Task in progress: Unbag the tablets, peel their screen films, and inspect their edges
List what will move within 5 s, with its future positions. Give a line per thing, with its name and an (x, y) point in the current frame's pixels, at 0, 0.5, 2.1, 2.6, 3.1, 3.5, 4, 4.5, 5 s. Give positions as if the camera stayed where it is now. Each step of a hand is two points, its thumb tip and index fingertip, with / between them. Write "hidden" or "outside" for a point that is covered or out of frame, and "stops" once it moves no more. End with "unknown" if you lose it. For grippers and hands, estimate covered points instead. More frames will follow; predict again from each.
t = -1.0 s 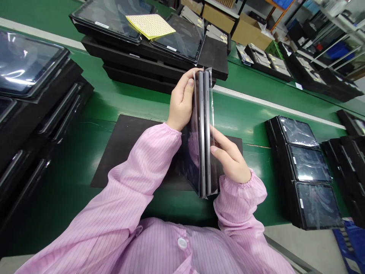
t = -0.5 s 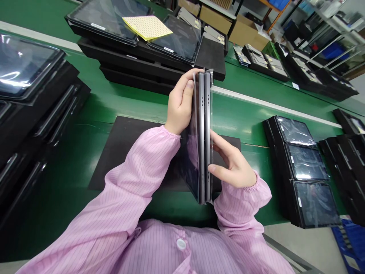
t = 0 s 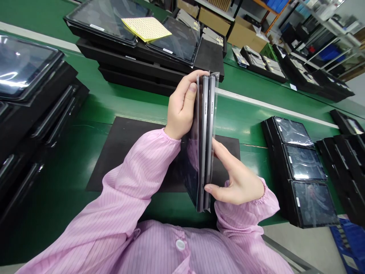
pair of gray tablets in clear plastic bags: (203, 142) (204, 152) (208, 175) (214, 145) (221, 146) (232, 150) (223, 143) (226, 152) (228, 156)
left hand: (193, 85)/(208, 76) (198, 89)/(216, 83) (196, 112)/(199, 124) (223, 74)/(220, 99) (220, 79)/(216, 103) (230, 86)/(220, 106) (226, 85)/(220, 103) (228, 93)/(219, 109) (230, 97)/(223, 111)
right hand: (202, 186)/(201, 129) (193, 189)/(200, 137) (203, 171)/(205, 137) (191, 175)/(211, 129) (188, 210)/(205, 133) (240, 255)/(218, 129) (242, 177)/(217, 128) (220, 199)/(220, 136) (221, 203)/(222, 140)

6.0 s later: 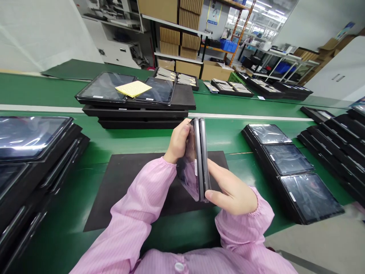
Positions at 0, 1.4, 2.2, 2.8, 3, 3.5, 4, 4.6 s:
pair of gray tablets in clear plastic bags: (197, 161) (198, 165) (199, 185) (197, 186) (189, 185) (188, 176) (193, 187) (195, 198)
left hand: (189, 124)/(192, 132) (190, 128)/(203, 124) (193, 146)/(198, 148) (193, 147)/(198, 149) (189, 141)/(195, 147) (186, 132)/(191, 140) (193, 142)/(198, 148) (197, 159)/(200, 159)
right hand: (201, 193)/(188, 151) (202, 193)/(186, 162) (202, 187)/(192, 155) (195, 185)/(189, 157) (189, 180)/(188, 157) (193, 161)/(187, 150) (201, 164)/(188, 157) (213, 161)/(198, 182)

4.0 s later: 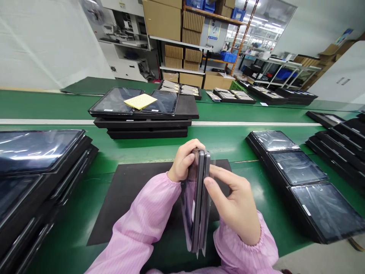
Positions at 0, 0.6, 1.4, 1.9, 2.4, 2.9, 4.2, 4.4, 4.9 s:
pair of gray tablets in clear plastic bags: (197, 199) (199, 212) (199, 208) (173, 163) (174, 162) (174, 160) (172, 158) (174, 158) (183, 167)
left hand: (196, 153)/(202, 158) (200, 171)/(203, 169) (176, 145)/(185, 155) (166, 115)/(171, 124) (168, 117)/(172, 125) (162, 117)/(167, 127) (161, 117)/(165, 127) (163, 118)/(168, 128) (179, 124)/(182, 129)
right hand: (205, 176)/(192, 169) (217, 172)/(202, 194) (204, 195)/(204, 203) (175, 201)/(179, 203) (178, 190)/(171, 189) (182, 185)/(174, 186) (172, 208)/(176, 182) (172, 209)/(177, 175) (172, 181)/(176, 163)

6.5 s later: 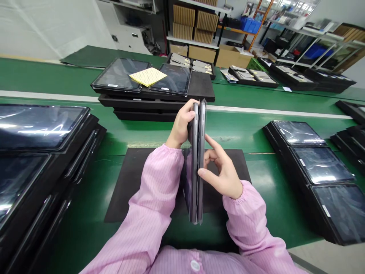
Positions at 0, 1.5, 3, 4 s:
pair of gray tablets in clear plastic bags: (196, 161) (203, 187) (204, 192) (203, 199)
left hand: (196, 108)/(197, 113) (215, 167)/(223, 121) (218, 162)/(223, 136) (221, 161)/(222, 140)
right hand: (193, 170)/(199, 132) (215, 160)/(218, 114) (218, 154)/(221, 135) (219, 162)/(219, 140)

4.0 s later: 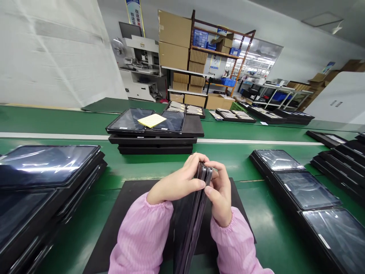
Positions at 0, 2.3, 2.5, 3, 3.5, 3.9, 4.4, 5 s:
pair of gray tablets in clear plastic bags: (191, 218) (194, 201) (196, 197) (193, 197) (194, 197) (195, 208) (196, 225) (197, 226)
left hand: (205, 184)/(207, 167) (190, 143)/(187, 166) (190, 143)/(188, 166) (189, 143)/(184, 163) (188, 139)/(184, 162) (190, 146)/(185, 169) (195, 152)/(188, 176) (193, 154)/(193, 175)
right hand: (201, 184)/(202, 168) (191, 221)/(194, 167) (194, 208)/(195, 165) (198, 202)/(192, 164) (200, 204)/(193, 165) (199, 217)/(193, 171) (204, 226)/(199, 188) (192, 228)/(198, 184)

